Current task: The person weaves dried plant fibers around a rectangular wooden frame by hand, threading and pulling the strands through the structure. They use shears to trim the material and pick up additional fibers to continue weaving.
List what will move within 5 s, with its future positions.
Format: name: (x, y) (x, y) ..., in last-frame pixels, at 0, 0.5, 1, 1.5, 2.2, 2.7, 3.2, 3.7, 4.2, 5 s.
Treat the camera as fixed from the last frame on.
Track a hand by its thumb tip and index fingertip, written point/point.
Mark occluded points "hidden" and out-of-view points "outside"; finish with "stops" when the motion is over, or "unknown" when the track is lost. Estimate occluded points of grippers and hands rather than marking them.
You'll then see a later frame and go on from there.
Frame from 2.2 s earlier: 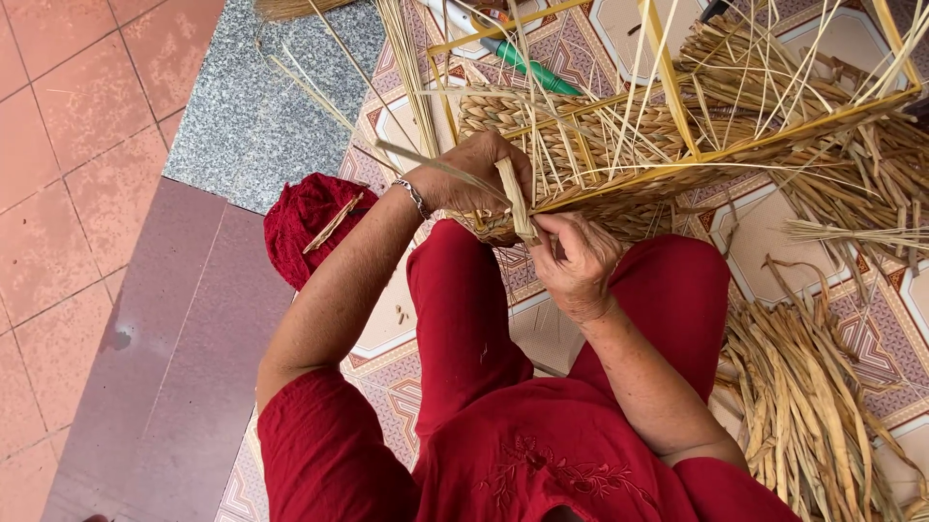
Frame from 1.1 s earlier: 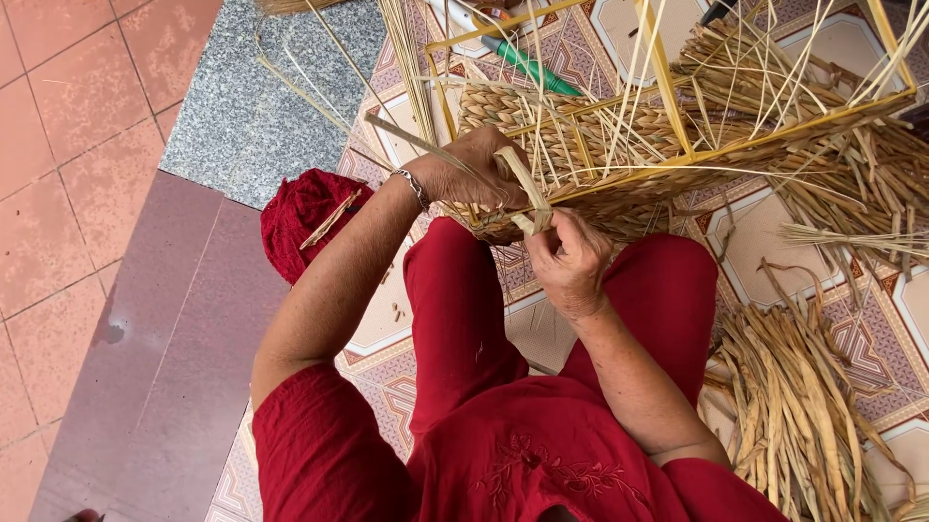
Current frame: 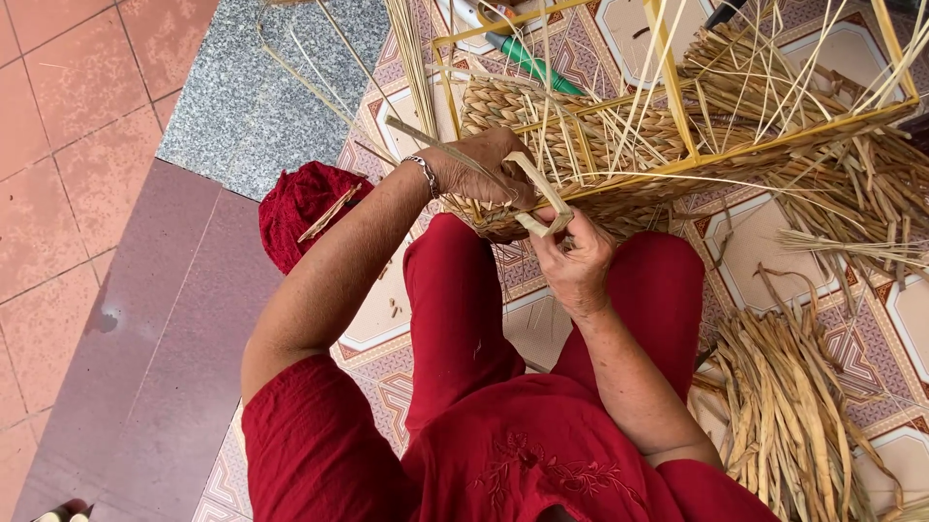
flat dried plant fiber strand: (549, 193) (548, 192) (528, 197) (549, 189) (520, 204) (540, 220) (546, 223) (545, 228) (600, 253) (597, 341)
left hand: (524, 207)/(522, 189) (524, 202)/(518, 191) (521, 195)/(514, 192) (507, 195)/(518, 179) (494, 198)/(533, 161) (518, 239)/(528, 176) (514, 218)/(512, 208) (523, 217)/(526, 190) (503, 205)/(532, 184) (526, 154)/(541, 156)
right hand: (531, 223)/(542, 215) (530, 220)/(544, 211) (523, 221)/(536, 220) (534, 221)/(540, 219) (543, 232)/(544, 225) (575, 245)/(584, 249) (592, 271)/(616, 229) (548, 237)/(558, 235) (626, 260)/(614, 249) (573, 315)/(573, 295)

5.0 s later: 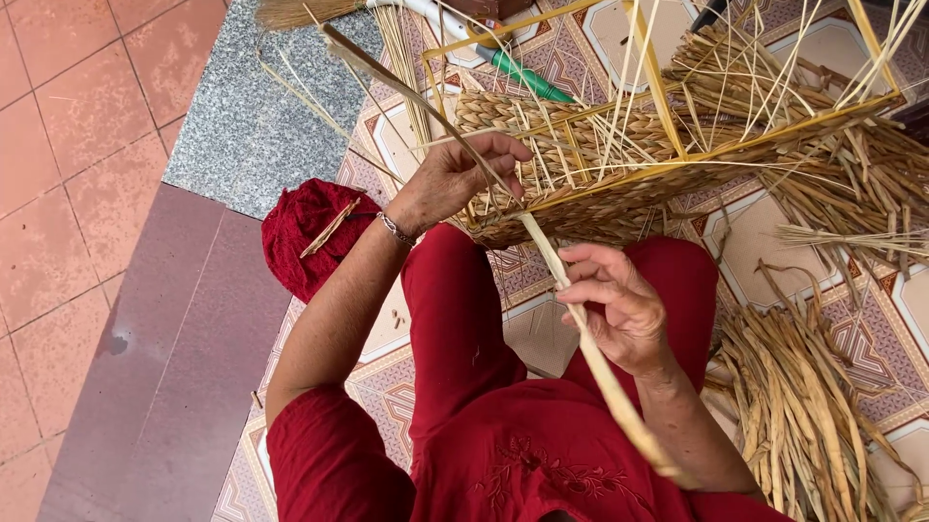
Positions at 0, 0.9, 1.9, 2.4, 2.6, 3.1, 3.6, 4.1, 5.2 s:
flat dried plant fiber strand: (588, 341) (563, 220) (520, 201) (517, 192) (537, 188) (531, 182) (550, 225) (564, 231) (546, 198)
left hand: (511, 162)/(527, 163) (530, 202)/(530, 147) (537, 190)/(532, 169) (521, 215)/(532, 199) (528, 212)/(535, 190) (528, 198)/(540, 171) (497, 202)/(537, 188) (522, 230)/(528, 199) (538, 206)/(536, 159)
right hand: (564, 316)/(562, 296) (585, 247)/(579, 282) (542, 219)/(558, 225) (541, 221)/(555, 223) (535, 219)/(553, 216) (536, 215)/(547, 221) (590, 241)/(600, 239) (559, 242)/(554, 245) (562, 219)/(561, 249)

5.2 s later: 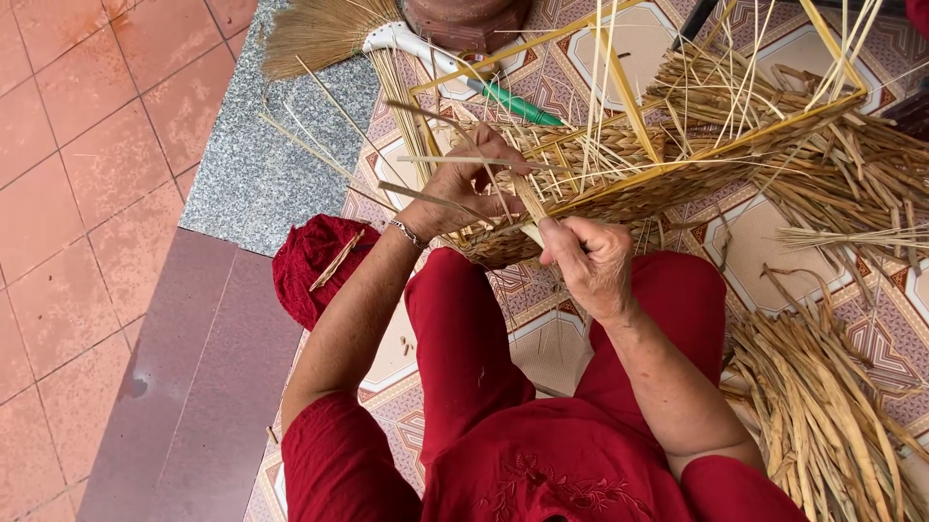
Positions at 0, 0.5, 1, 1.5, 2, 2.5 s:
flat dried plant fiber strand: (531, 204) (512, 192) (521, 191) (520, 193) (511, 204) (569, 231)
left hand: (526, 213)/(520, 168) (523, 171)/(526, 164) (530, 216)/(542, 199) (531, 206)/(531, 191) (520, 199)/(529, 192) (519, 221)/(545, 210)
right hand: (547, 223)/(548, 252) (551, 224)/(562, 220) (544, 221)/(560, 222) (536, 225)/(552, 215) (565, 237)/(572, 242) (618, 244)/(623, 238)

